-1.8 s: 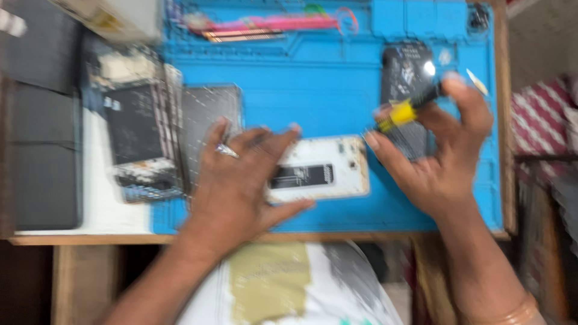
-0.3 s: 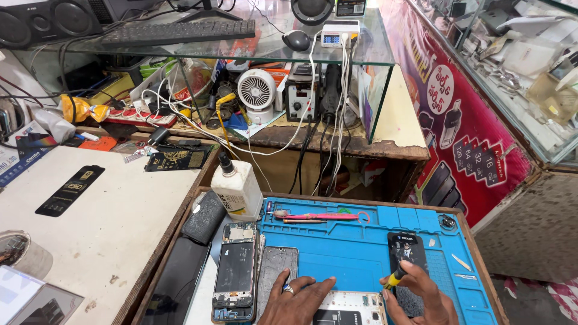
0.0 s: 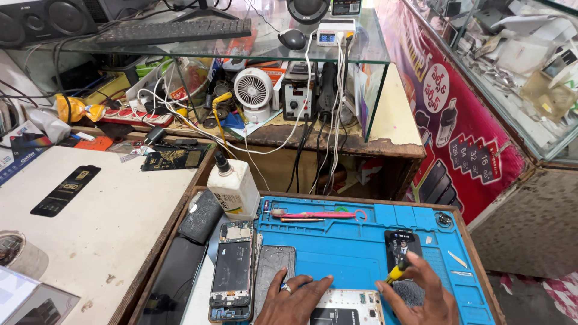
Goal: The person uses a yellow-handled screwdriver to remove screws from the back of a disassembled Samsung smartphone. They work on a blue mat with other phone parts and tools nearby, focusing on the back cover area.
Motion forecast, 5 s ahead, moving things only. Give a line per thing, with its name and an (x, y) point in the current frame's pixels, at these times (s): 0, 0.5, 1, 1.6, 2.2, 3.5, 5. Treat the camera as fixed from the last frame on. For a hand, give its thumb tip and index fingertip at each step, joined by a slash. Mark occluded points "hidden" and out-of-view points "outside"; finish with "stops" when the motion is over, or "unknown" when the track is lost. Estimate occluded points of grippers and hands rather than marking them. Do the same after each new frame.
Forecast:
yellow and black screwdriver: (396, 273) (398, 269) (397, 278) (389, 311) (408, 303) (427, 294) (409, 283)
white Samsung phone with exposed battery: (343, 308) (339, 311) outside outside outside outside outside
left hand: (329, 316)/(324, 276) (328, 316)/(324, 279) outside/(330, 301) outside/(329, 314) outside/(331, 305) outside/(327, 305) outside/(324, 310)
right hand: (385, 287)/(411, 251) (382, 285)/(413, 244) (387, 304)/(415, 254) outside/(399, 294) (398, 323)/(421, 276) (408, 311)/(437, 272) (395, 301)/(431, 270)

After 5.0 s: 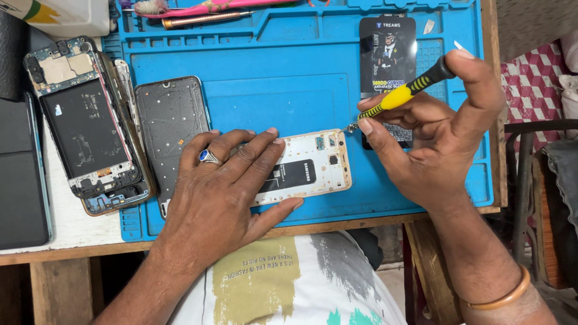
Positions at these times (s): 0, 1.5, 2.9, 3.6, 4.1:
yellow and black screwdriver: (399, 97) (385, 96) (371, 107) (383, 92) (394, 73)
right hand: (371, 122)/(451, 70) (360, 123)/(425, 74) (347, 130)/(404, 70) (362, 121)/(430, 64) (417, 91)/(443, 14)

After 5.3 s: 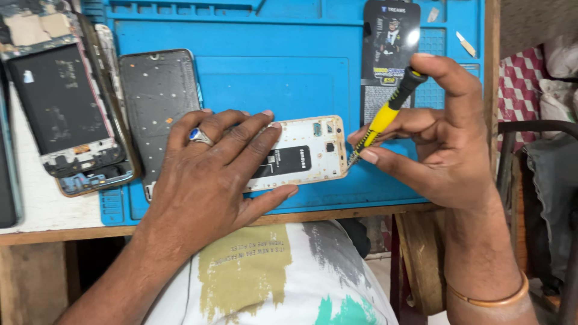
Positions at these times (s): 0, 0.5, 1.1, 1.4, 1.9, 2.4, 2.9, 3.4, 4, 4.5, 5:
yellow and black screwdriver: (384, 117) (385, 114) (391, 111) (386, 114) (386, 128) (388, 128) (383, 132) (386, 125) (387, 125) (380, 129) (390, 119)
white Samsung phone with exposed battery: (280, 154) (279, 147) (279, 143) stops
left hand: (290, 194)/(269, 135) (289, 187)/(267, 129) (288, 182)/(264, 128) unknown
right hand: (370, 153)/(419, 59) (368, 145)/(424, 64) (371, 140)/(437, 57) (365, 141)/(427, 61) (356, 147)/(431, 93) (370, 148)/(426, 89) (356, 155)/(409, 95) (352, 154)/(416, 93) (363, 145)/(417, 89) (355, 164)/(409, 99) (363, 152)/(417, 79)

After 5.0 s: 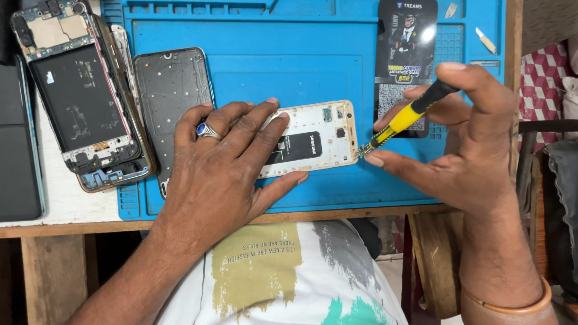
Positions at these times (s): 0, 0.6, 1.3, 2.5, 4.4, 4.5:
yellow and black screwdriver: (406, 117) (405, 116) (415, 91) (408, 92) (409, 85) (409, 85)
right hand: (376, 152)/(436, 75) (379, 142)/(445, 73) (381, 115)/(478, 57) (378, 114)/(464, 58) (382, 116)/(464, 49) (382, 116)/(464, 51)

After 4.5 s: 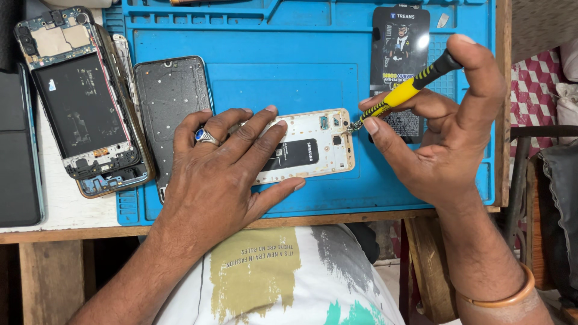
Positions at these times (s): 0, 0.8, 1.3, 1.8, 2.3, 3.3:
yellow and black screwdriver: (403, 92) (403, 92) (392, 102) (385, 104) (384, 102) (377, 117)
right hand: (378, 122)/(457, 59) (377, 121)/(457, 60) (357, 124)/(434, 68) (354, 127)/(419, 67) (359, 123)/(429, 66) (360, 135)/(405, 75)

